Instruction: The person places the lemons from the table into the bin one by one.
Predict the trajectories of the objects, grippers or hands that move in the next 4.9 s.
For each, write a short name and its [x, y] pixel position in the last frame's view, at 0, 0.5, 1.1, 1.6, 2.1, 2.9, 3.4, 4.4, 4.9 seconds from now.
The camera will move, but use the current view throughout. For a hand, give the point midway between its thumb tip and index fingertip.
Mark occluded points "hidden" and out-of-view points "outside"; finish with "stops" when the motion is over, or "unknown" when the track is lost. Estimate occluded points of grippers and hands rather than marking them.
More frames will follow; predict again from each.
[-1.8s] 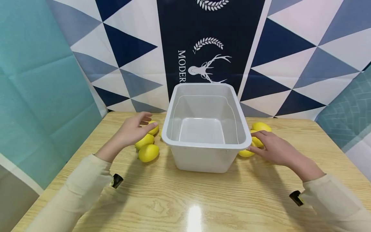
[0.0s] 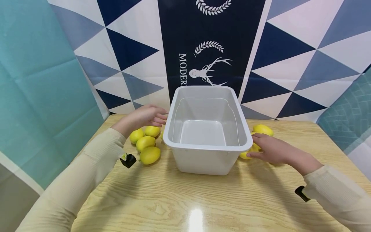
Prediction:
left hand: [172, 111] [178, 110] [178, 108] [179, 110] stops

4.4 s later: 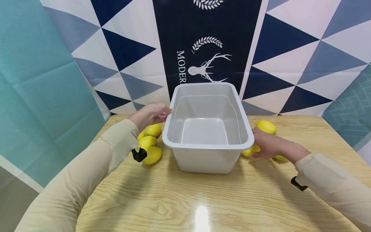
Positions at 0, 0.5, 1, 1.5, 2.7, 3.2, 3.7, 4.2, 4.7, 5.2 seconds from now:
yellow lemon: [250, 150] [250, 150] [249, 151] [247, 152] [251, 155] [253, 153] [258, 149] [259, 147] [260, 145] [261, 142]
right hand: [251, 149] [251, 151] [251, 151] [248, 153] [251, 155] [255, 154] [259, 151] [262, 148] [263, 146] [262, 142]

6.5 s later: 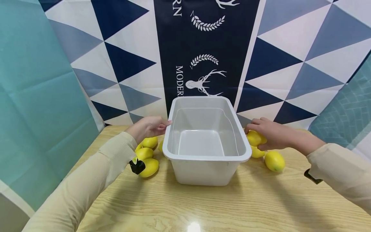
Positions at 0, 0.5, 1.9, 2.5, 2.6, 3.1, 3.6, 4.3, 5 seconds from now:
yellow lemon: [255, 138] [255, 134] [247, 111] [240, 109] [238, 108] [229, 110] [218, 112] [207, 114] [200, 117]
right hand: [258, 143] [259, 139] [250, 115] [241, 112] [239, 111] [228, 111] [218, 112] [208, 113] [202, 117]

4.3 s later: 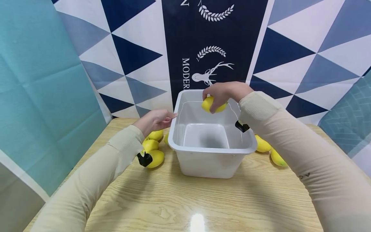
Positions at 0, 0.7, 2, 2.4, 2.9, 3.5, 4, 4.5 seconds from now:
yellow lemon: [213, 105] [206, 109] [205, 114] [208, 118] [199, 130] stops
right hand: [214, 107] [208, 111] [208, 116] [210, 120] [212, 116] [217, 111] [219, 107] [223, 103]

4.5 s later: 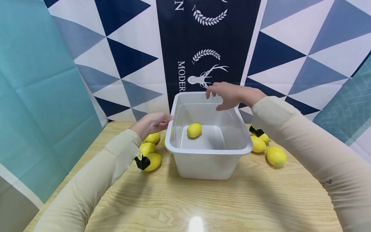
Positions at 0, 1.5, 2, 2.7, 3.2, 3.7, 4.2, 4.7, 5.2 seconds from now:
right hand: [218, 105] [253, 106] [266, 115] [273, 128] [277, 134] [283, 141] [276, 148] [283, 155] [283, 158]

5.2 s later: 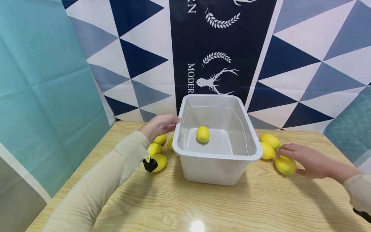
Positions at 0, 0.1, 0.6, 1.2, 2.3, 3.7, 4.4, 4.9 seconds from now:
yellow lemon with a green tip: [285, 164] [285, 164] [282, 165] [279, 168] [277, 169] [274, 157] [274, 150] [273, 143]
right hand: [293, 165] [292, 165] [282, 168] [281, 169] [276, 173] [275, 162] [276, 154] [274, 148]

